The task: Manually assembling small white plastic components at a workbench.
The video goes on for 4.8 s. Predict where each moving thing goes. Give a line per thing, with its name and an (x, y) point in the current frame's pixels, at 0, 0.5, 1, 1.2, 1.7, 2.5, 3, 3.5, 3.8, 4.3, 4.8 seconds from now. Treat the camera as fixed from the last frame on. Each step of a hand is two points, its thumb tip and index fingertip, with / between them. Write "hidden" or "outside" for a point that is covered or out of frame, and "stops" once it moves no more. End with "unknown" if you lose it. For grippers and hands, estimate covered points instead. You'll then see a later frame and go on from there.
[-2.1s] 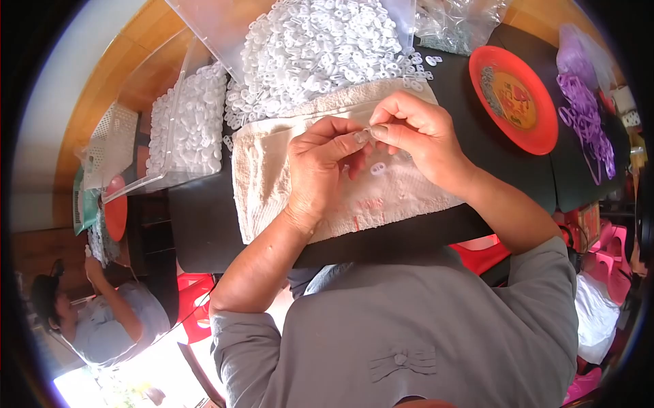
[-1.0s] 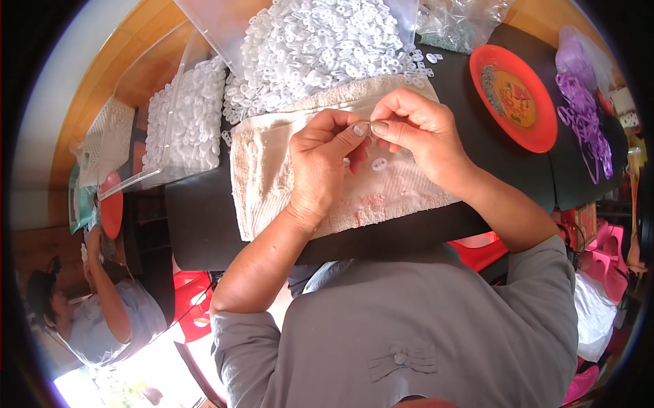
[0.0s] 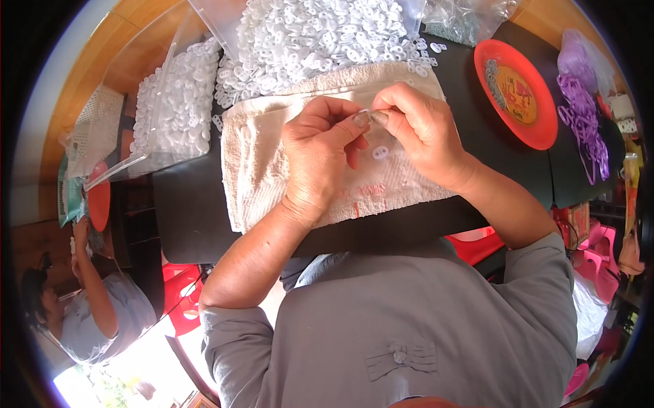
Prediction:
white plastic clip half: (365, 114) (358, 111) (366, 114) (361, 118) (345, 98) (359, 106) (360, 107) (361, 108) (361, 109) (367, 111) (368, 115)
white oval two-hole plastic piece: (380, 152) (380, 152) (380, 152) (380, 152) (375, 154) (381, 101) (379, 101) (378, 101) (379, 101) (374, 105) (374, 108)
left hand: (362, 116)/(359, 112) (355, 111)/(351, 111) (362, 117)/(363, 118) (361, 116)/(361, 122) (340, 101)/(343, 103) (356, 109)/(354, 111) (356, 110)/(356, 113) (357, 112)/(357, 115) (358, 112)/(356, 116) (365, 118)/(365, 118) (369, 127)/(361, 104)
right hand: (383, 113)/(382, 109) (379, 107)/(380, 106) (383, 112)/(385, 111) (379, 118)/(378, 116) (382, 152)/(392, 146) (386, 98)/(388, 105) (386, 99)/(385, 106) (385, 99)/(384, 106) (387, 97)/(385, 105) (382, 104)/(381, 111) (383, 103)/(383, 117)

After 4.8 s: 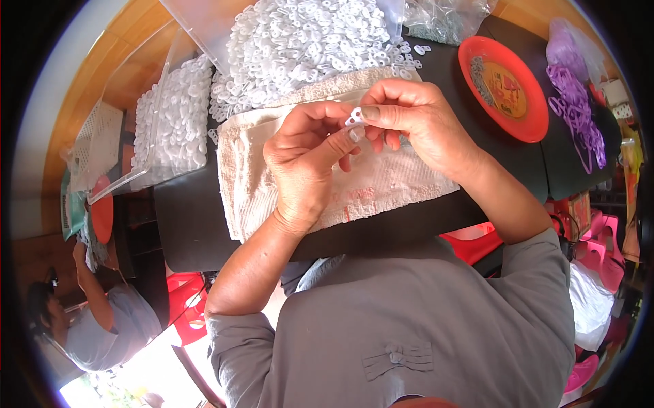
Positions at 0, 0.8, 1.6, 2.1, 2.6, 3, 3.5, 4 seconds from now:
white plastic clip half: (353, 121) (363, 143) (358, 150) (358, 160) (355, 150) (350, 125) (355, 125) (349, 120)
white oval two-hole plastic piece: (357, 114) (362, 133) (357, 142) (358, 153) (355, 143) (354, 112) (360, 118) (377, 107)
left hand: (354, 132)/(346, 111) (369, 153)/(362, 125) (376, 162)/(367, 141) (379, 172)/(367, 149) (371, 160)/(364, 138) (348, 128)/(345, 124) (356, 130)/(359, 128) (343, 121)/(346, 125)
right hand: (365, 109)/(367, 122) (367, 126)/(373, 139) (365, 136)/(366, 147) (363, 149)/(364, 156) (360, 138)/(361, 149) (367, 117)/(366, 124) (366, 120)/(365, 118) (381, 98)/(376, 97)

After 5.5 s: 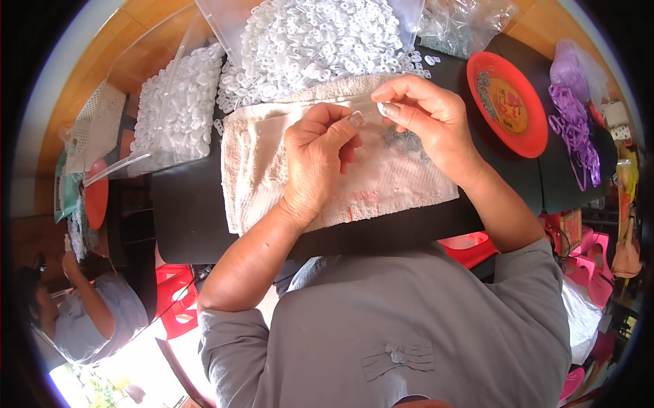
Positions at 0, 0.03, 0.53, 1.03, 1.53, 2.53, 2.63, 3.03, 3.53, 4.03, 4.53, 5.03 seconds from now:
white plastic clip half: (357, 115) (357, 114) (360, 116) (360, 116) (362, 115) (376, 136) (378, 137) (375, 142) (376, 152) (368, 153) (371, 135) (370, 138)
white oval two-hole plastic piece: (382, 108) (383, 107) (378, 111) (369, 114) (369, 110) (376, 128) (378, 127) (376, 133) (375, 146) (367, 148) (371, 126) (369, 133)
left hand: (356, 117)/(355, 121) (356, 117)/(356, 121) (361, 118)/(360, 123) (358, 118)/(360, 123) (356, 118)/(358, 122) (382, 148)/(376, 118) (383, 148)/(377, 117) (381, 151)/(372, 123) (388, 165)/(377, 141) (382, 165)/(370, 141) (382, 149)/(371, 123) (377, 147)/(370, 126)
right hand: (389, 108)/(380, 100) (389, 108)/(380, 99) (385, 115)/(376, 101) (384, 107)/(374, 105) (380, 112)/(376, 116) (385, 123)/(388, 137) (385, 120)/(388, 136) (386, 124)/(389, 141) (382, 140)/(384, 153) (374, 142)/(379, 157) (380, 122)/(386, 139) (377, 128)/(383, 144)

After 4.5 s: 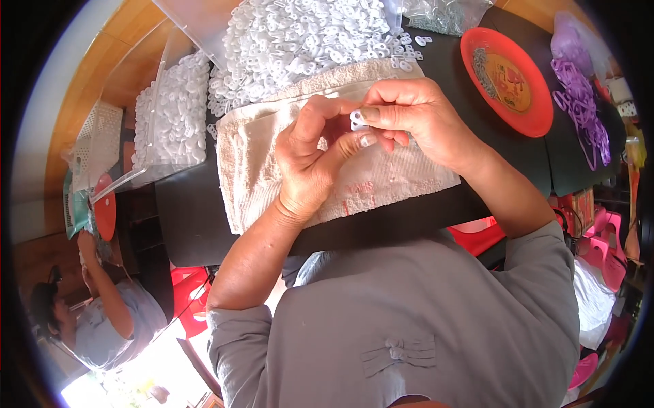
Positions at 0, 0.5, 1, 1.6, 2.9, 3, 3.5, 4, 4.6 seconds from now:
white plastic clip half: (358, 125) (358, 129) (352, 112) (359, 108) (333, 98) (332, 101) (348, 109) (353, 114) (342, 121)
white oval two-hole plastic piece: (357, 117) (355, 124) (356, 106) (358, 105) (358, 153) (355, 168) (339, 169) (323, 170) (323, 170)
left hand: (371, 139)/(357, 113) (367, 137)/(356, 116) (348, 117)/(347, 115) (351, 118)/(353, 112) (330, 104)/(332, 103) (329, 103)/(331, 103) (347, 111)/(349, 109) (351, 119)/(349, 120) (344, 124)/(343, 124)
right hand: (366, 112)/(374, 129) (364, 118)/(372, 134) (364, 108)/(366, 112) (367, 109)/(363, 103) (367, 149)/(363, 145) (365, 157)/(359, 153) (373, 106)/(369, 100) (374, 110)/(370, 106) (366, 119)/(365, 115)

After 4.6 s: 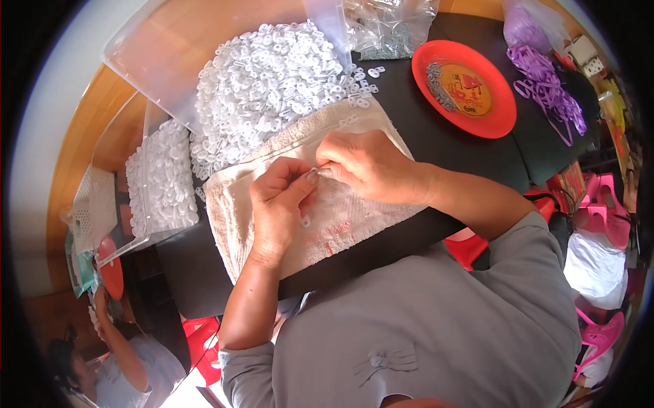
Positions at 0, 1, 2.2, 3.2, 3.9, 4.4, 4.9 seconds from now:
white plastic clip half: (313, 171) (279, 148) (295, 150) (266, 143) hidden hidden (268, 140)
white oval two-hole plastic piece: hidden hidden (280, 108) (311, 144) (296, 157) (297, 150) (301, 148)
left hand: (315, 174)/(315, 174) (276, 150)/(280, 151) (291, 150)/(294, 153) (255, 147)/(262, 149) (225, 151)/(232, 148) (242, 143)/(248, 142) (263, 144)/(266, 143)
right hand: (334, 166)/(332, 162) (367, 88)/(363, 85) (276, 109)/(281, 104) (312, 144)/(308, 138) (332, 142)/(323, 144) (305, 145)/(303, 141) (303, 156)/(309, 150)

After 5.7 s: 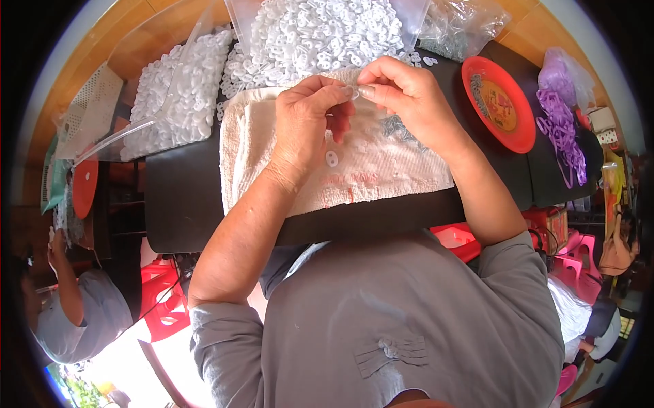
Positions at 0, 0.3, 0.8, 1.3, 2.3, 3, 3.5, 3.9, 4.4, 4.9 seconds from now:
white plastic clip half: (353, 92) (359, 93) (348, 92) (351, 92) (352, 91) (359, 88) (363, 104) (365, 111) (358, 115) (362, 120)
white oval two-hole plastic piece: (363, 91) (368, 90) (358, 90) (366, 83) (356, 87) (364, 81) (364, 96) (362, 102) (355, 110) (358, 116)
left hand: (345, 89)/(347, 94) (352, 92)/(354, 97) (345, 93)/(349, 99) (346, 90)/(348, 97) (347, 92)/(350, 98) (360, 95)/(356, 87) (373, 109)/(363, 87) (377, 119)/(366, 96) (373, 122)/(357, 106) (373, 132)/(359, 109)
right hand: (368, 89)/(366, 87) (370, 88)/(372, 87) (364, 90)/(358, 91) (371, 80)/(363, 75) (363, 85)/(354, 78) (374, 79)/(370, 89) (374, 85)/(373, 104) (371, 91)/(373, 111) (367, 101)/(364, 117) (368, 102)/(368, 123)

